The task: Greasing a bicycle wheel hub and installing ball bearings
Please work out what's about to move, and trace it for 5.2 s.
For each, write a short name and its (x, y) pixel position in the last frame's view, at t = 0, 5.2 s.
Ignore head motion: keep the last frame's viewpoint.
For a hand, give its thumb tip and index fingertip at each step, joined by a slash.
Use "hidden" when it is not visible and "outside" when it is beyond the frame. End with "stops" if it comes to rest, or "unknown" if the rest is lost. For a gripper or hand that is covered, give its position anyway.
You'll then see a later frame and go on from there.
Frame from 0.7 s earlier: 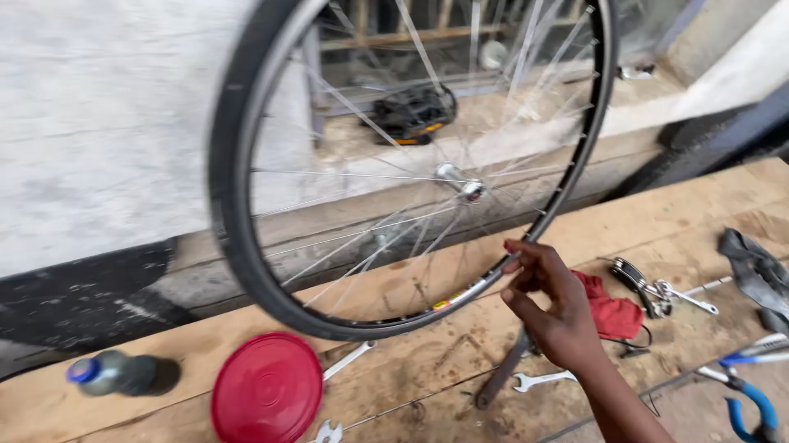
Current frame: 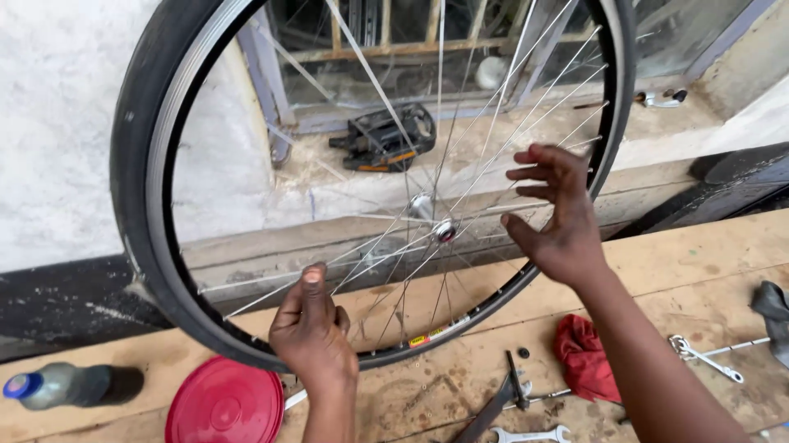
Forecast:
right hand: (505, 216)/(537, 155) (458, 288)/(447, 239)

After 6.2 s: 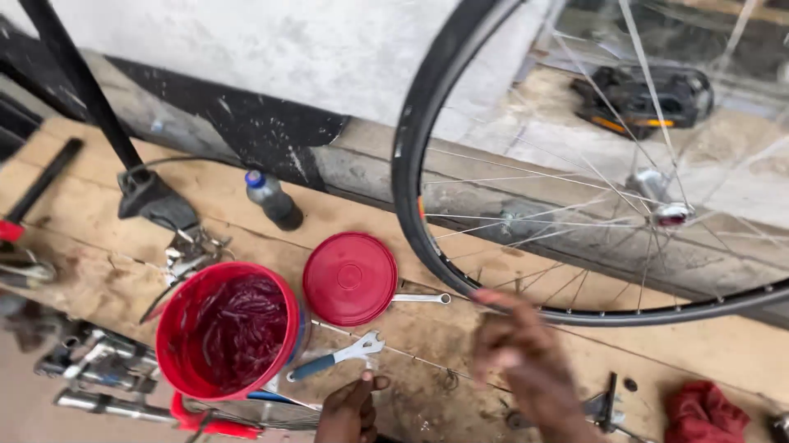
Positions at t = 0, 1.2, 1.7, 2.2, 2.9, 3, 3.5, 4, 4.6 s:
bunch of small steel ball bearings: hidden hidden hidden hidden (525, 354) (532, 344) (580, 343) (604, 349) (616, 344)
red rag: (704, 415) (704, 415) (704, 415) (705, 415) (706, 416) (712, 422) (765, 429) stops
right hand: (494, 363)/(477, 301) (400, 357)/(411, 330) outside (700, 441)/outside outside/(714, 440) outside (621, 393)/(659, 357) (641, 379)/(648, 354) (631, 370)/(637, 352)

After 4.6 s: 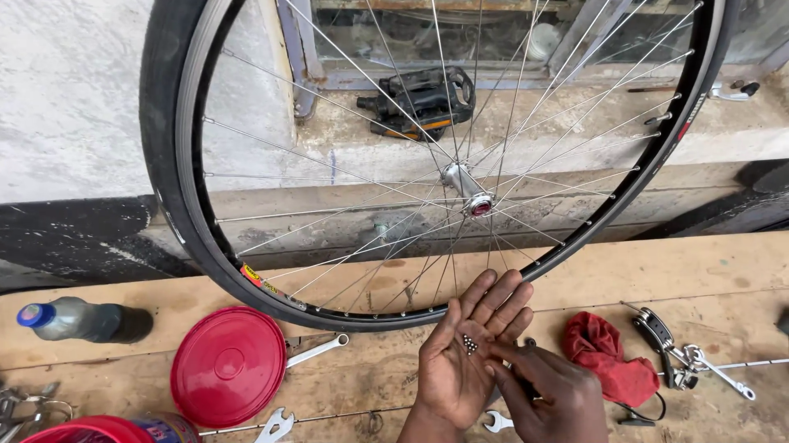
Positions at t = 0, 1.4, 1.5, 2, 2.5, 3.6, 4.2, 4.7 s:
bunch of small steel ball bearings: (470, 345) (463, 337) (464, 334) (442, 337) (445, 345) (437, 354) stops
left hand: (454, 300)/(495, 275) (449, 298)/(481, 278) (450, 294)/(481, 275) (428, 298)/(456, 281) (429, 308)/(459, 292) (422, 316)/(448, 302) stops
right hand: (488, 365)/(488, 345) (481, 358)/(481, 353) (482, 350)/(480, 348) (492, 233)/(489, 237) (485, 220)/(483, 217) (497, 232)/(495, 229) (500, 232)/(513, 250) (495, 238)/(502, 246)

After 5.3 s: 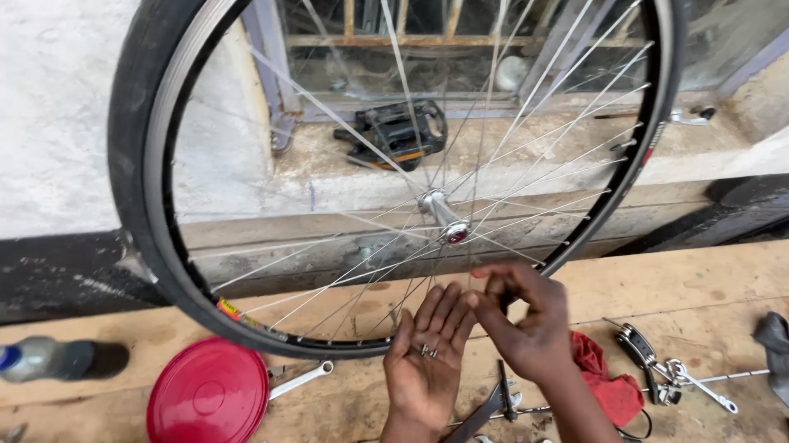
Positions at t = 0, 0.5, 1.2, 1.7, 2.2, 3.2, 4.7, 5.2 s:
bicycle wheel with black tire: (432, 199) (432, 199) (432, 199) (432, 199) (432, 199) (432, 199) (439, 199) (447, 201)
bunch of small steel ball bearings: (429, 352) (459, 344) (443, 344) (443, 348) (461, 321) (442, 346) hidden hidden
left hand: (403, 310)/(440, 289) (437, 300)/(480, 277) (430, 308)/(459, 288) (433, 306)/(459, 290) (449, 284)/(459, 280) (429, 309)/(454, 292) (380, 279)/(403, 270) (337, 253)/(370, 257)
right hand: (469, 294)/(473, 278) (468, 352)/(466, 340) (454, 352)/(468, 346) (447, 344)/(456, 334) (461, 280)/(480, 277) (474, 249)/(468, 241) (500, 262)/(505, 253) (518, 239)/(561, 176)

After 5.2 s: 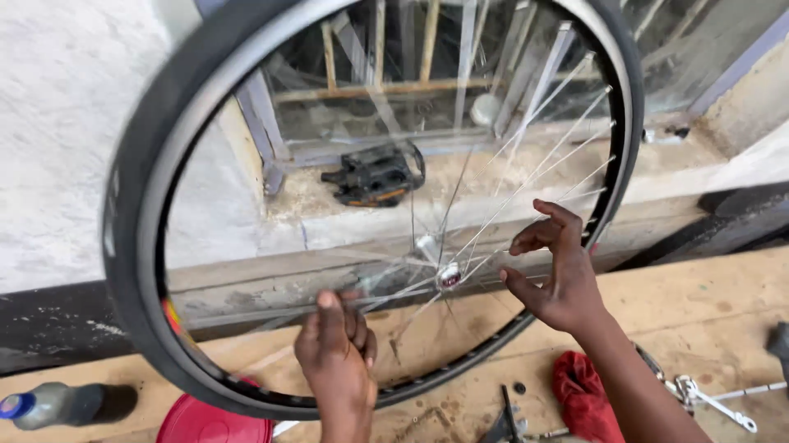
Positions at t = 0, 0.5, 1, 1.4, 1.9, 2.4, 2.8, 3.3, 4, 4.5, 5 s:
bunch of small steel ball bearings: hidden hidden hidden (460, 382) (456, 395) (453, 406) (450, 415) (415, 428) (388, 442) outside outside
left hand: (325, 294)/(359, 296) (354, 177)/(379, 190) (342, 307)/(363, 307) (439, 342)/(475, 323) (453, 370)/(483, 350) (442, 367)/(467, 347) (420, 380)/(441, 362) (386, 395)/(406, 375) (360, 409)/(382, 389) (346, 415)/(365, 397) (349, 410)/(369, 392)
right hand: (503, 269)/(537, 207) (473, 349)/(511, 299) (490, 344)/(513, 309) (497, 409)/(491, 387) (483, 417)/(471, 393) (478, 403)/(485, 405) (463, 290)/(470, 294) (460, 280)/(456, 269) (459, 283)/(454, 275) (463, 299)/(457, 286) (456, 306)/(451, 282)

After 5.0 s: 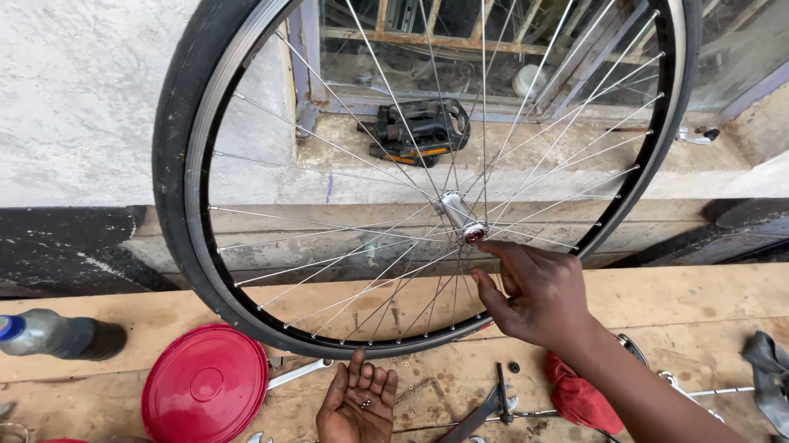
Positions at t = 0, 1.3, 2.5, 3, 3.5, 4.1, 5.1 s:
bicycle wheel with black tire: (452, 201) (449, 202) (436, 209) (439, 215) stops
bunch of small steel ball bearings: (366, 404) hidden hidden hidden (449, 369) hidden (436, 378)
left hand: (341, 369)/(362, 354) (367, 307)/(395, 298) (395, 142)/(410, 147) (377, 334)/(386, 336) (423, 326)/(461, 309) (416, 347)/(447, 330) (419, 336)/(455, 317)
right hand: (478, 271)/(477, 246) (518, 246)/(562, 192) (421, 302)/(472, 286) (484, 349)/(500, 325) (465, 378)/(460, 340) (436, 394)/(416, 361) (462, 391)/(485, 359)

